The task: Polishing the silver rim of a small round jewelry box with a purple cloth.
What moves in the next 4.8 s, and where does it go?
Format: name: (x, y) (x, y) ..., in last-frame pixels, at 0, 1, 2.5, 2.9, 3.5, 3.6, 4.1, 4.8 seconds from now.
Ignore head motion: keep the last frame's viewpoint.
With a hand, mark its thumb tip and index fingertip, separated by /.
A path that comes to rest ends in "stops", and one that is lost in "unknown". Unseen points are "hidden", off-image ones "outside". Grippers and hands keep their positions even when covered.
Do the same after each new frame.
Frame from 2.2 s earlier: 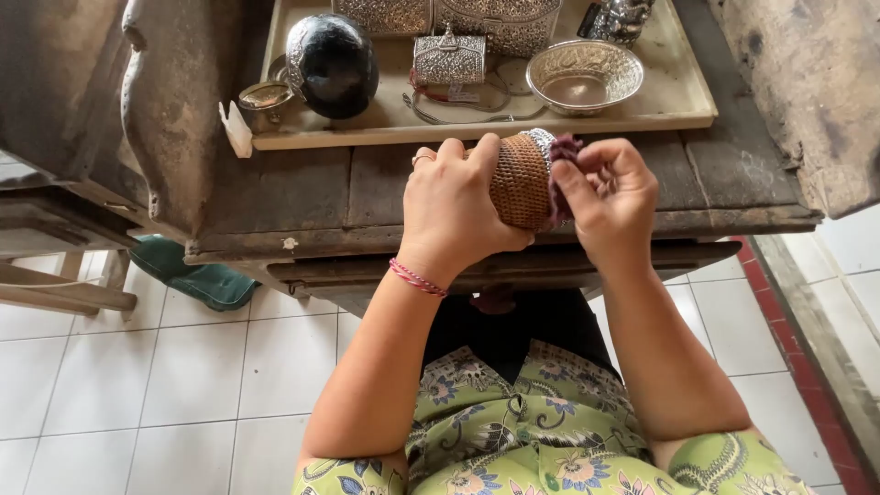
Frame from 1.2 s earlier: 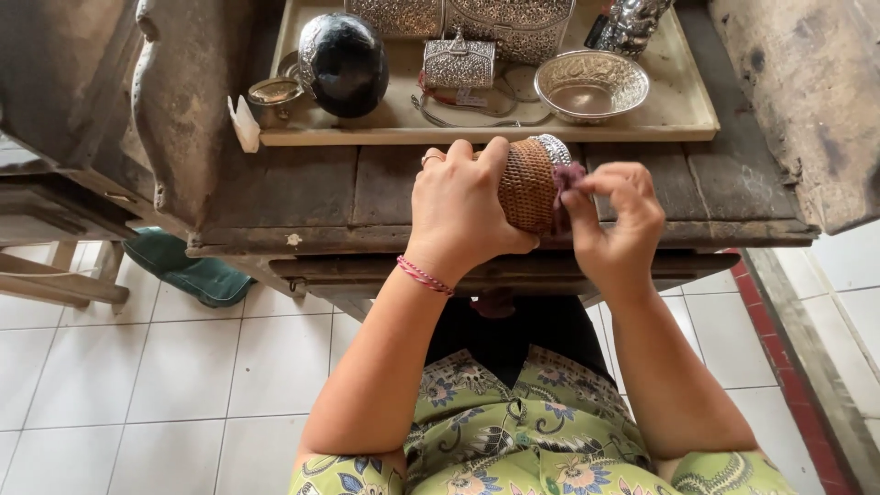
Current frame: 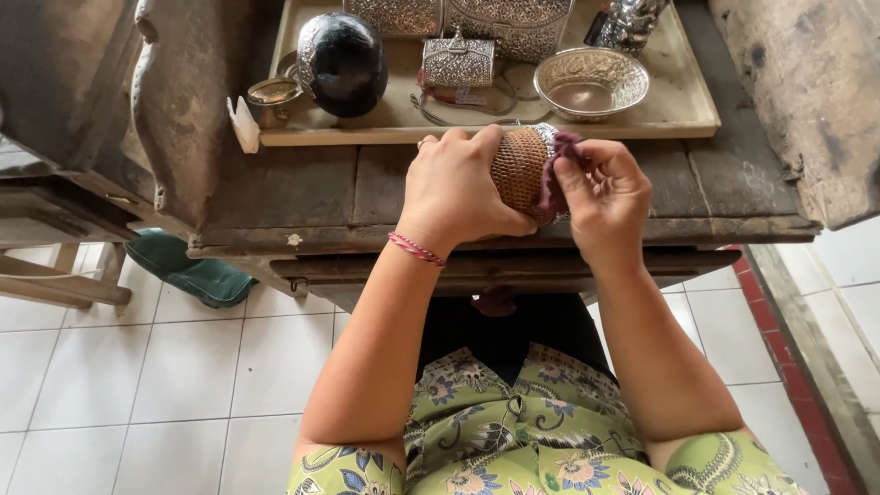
purple polishing cloth: (558, 162) (549, 218) (556, 160) (550, 178) (550, 178) (550, 172) (551, 163) (553, 170)
right hand: (560, 160)/(578, 151) (538, 196)/(566, 194) (570, 144)/(570, 151) (561, 162)/(565, 170) (564, 160)/(565, 163) (565, 159)/(564, 162) (552, 159)/(568, 139) (551, 162)/(556, 157)

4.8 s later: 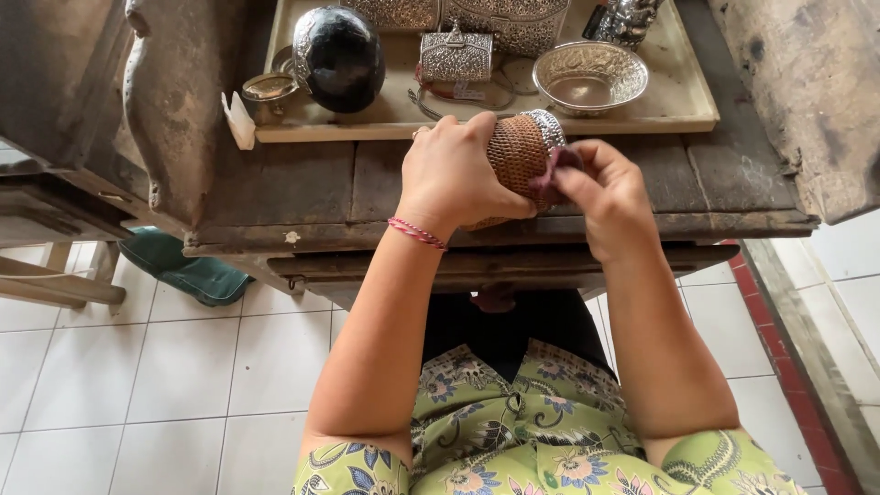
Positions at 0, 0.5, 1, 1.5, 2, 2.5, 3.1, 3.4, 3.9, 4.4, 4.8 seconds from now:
round woven jewelry box with silver rim: (507, 161) (509, 158) (530, 194) (530, 185) (528, 181) (526, 181) (528, 181) (529, 180) (528, 179) (527, 174) (522, 172)
purple polishing cloth: (553, 169) (556, 187) (566, 216) (566, 168) (560, 173) (556, 160) (557, 156) (567, 200) (571, 205) (567, 200) (561, 170)
left hand: (531, 210)/(490, 149) (535, 205)/(491, 143) (534, 250)/(524, 145) (530, 242)/(505, 167) (533, 235)/(503, 165) (536, 236)/(502, 161) (536, 237)/(503, 162) (531, 233)/(502, 161) (531, 232)/(503, 159) (531, 225)/(500, 159) (533, 224)/(498, 156)
right hand: (551, 161)/(556, 155) (543, 184)/(547, 181) (556, 216)/(555, 210) (564, 167)/(576, 177) (561, 160)/(588, 177) (560, 145)/(588, 165) (559, 141)/(584, 160) (564, 189)/(590, 206) (565, 200)/(582, 210) (570, 196)/(583, 204) (563, 160)/(577, 173)

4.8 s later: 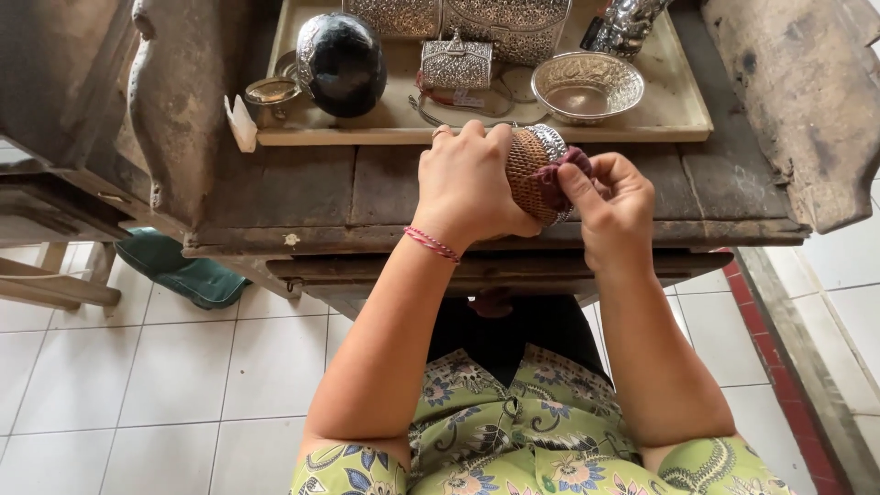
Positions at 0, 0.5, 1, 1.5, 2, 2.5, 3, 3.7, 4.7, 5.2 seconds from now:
round woven jewelry box with silver rim: (523, 175) (523, 173) (524, 171) (526, 177) (524, 178) (524, 176) (524, 168) (530, 194) stops
purple polishing cloth: (561, 173) (561, 169) (561, 170) (553, 155) (555, 167) (554, 172) (563, 206) (565, 173) (566, 189) (566, 199)
left hand: (533, 226)/(499, 159) (530, 223)/(499, 160) (534, 226)/(497, 160) (533, 232)/(504, 158) (528, 235)/(505, 157) (525, 234)/(504, 155) (528, 223)/(500, 151) (522, 246)/(515, 148) (524, 241)/(512, 166) (521, 242)/(510, 166)
right hand: (563, 164)/(577, 177) (560, 160)/(574, 172) (561, 161)/(573, 172) (561, 142)/(572, 156) (560, 153)/(576, 167) (562, 163)/(577, 175) (551, 202)/(562, 196) (567, 169)/(581, 177) (568, 193)/(594, 212) (566, 197)/(593, 214)

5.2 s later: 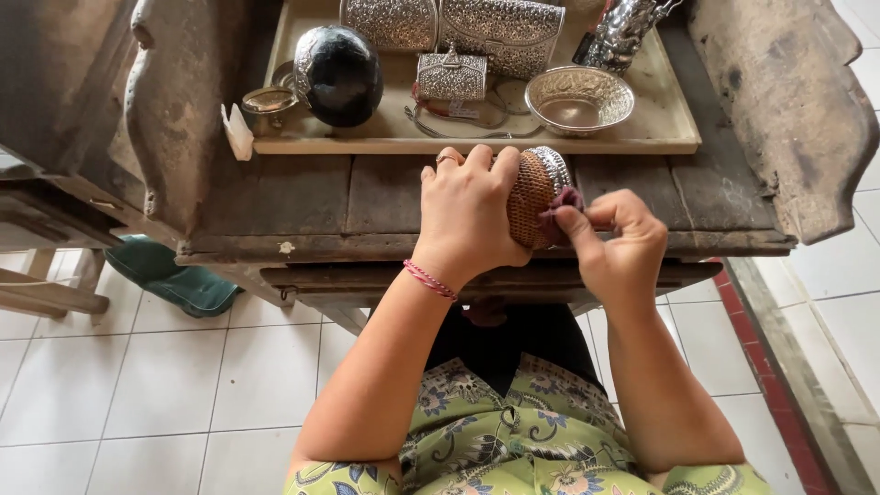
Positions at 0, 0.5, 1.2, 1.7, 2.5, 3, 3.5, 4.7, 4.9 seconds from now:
purple polishing cloth: (560, 210) (559, 224) (554, 174) (557, 178) (555, 177) (555, 182) (553, 166) (558, 185) (560, 198)
left hand: (516, 252)/(504, 177) (521, 251)/(504, 177) (526, 250)/(504, 175) (529, 250)/(505, 174) (528, 248)/(505, 175) (527, 248)/(506, 173) (527, 249)/(509, 169) (539, 247)/(509, 162) (549, 227)/(507, 165)
right hand: (560, 208)/(586, 225) (557, 219)/(577, 236) (557, 171)/(576, 188) (558, 174)/(576, 193) (561, 179)/(576, 193) (557, 184)/(576, 189) (556, 168)/(573, 170) (560, 186)/(577, 197) (556, 202)/(578, 207)

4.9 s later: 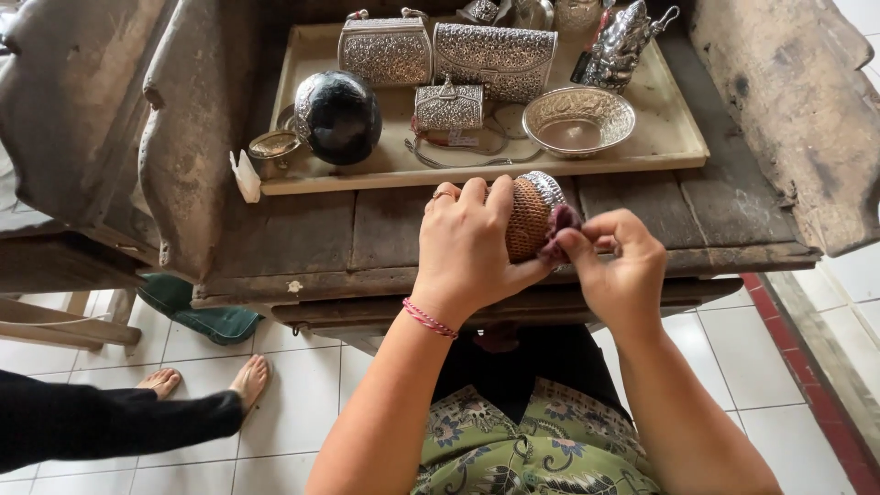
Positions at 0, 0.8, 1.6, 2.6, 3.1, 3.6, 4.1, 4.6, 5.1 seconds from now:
purple polishing cloth: (560, 227) (553, 198) (561, 229) (561, 227) (560, 216) (562, 216) (561, 204) (562, 203) (567, 197)
left hand: (549, 259)/(502, 199) (550, 266)/(503, 199) (542, 269)/(502, 194) (538, 273)/(508, 187) (541, 266)/(509, 186) (539, 275)/(511, 183) stops
right hand: (555, 231)/(579, 235) (555, 200)/(575, 216) (557, 237)/(560, 220) (544, 240)/(559, 234) (545, 221)/(557, 219) (550, 220)/(559, 219) (556, 223)/(566, 211) (571, 206)/(579, 226) (567, 206)/(578, 215)

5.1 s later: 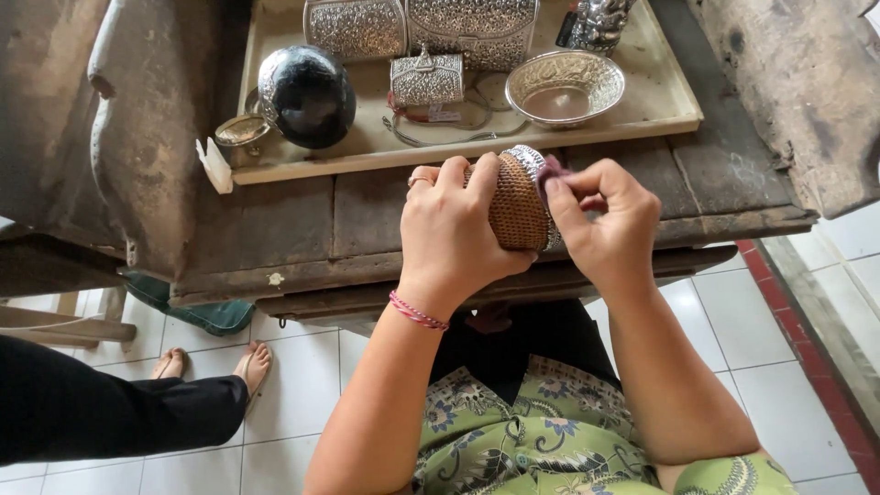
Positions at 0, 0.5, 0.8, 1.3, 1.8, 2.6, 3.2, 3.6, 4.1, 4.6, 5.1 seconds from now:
purple polishing cloth: (551, 172) (549, 173) (551, 175) (557, 191) (559, 191) (555, 185) (534, 166) (527, 167) (560, 208) stops
right hand: (551, 181)/(563, 190) (549, 184)/(563, 189) (555, 186)/(562, 192) (557, 202)/(566, 206) (559, 203)/(568, 208) (554, 199)/(566, 203) (532, 177)/(545, 186) (528, 164)/(541, 178) (555, 213)/(563, 213) (554, 216)/(566, 212) (549, 213)/(551, 209)

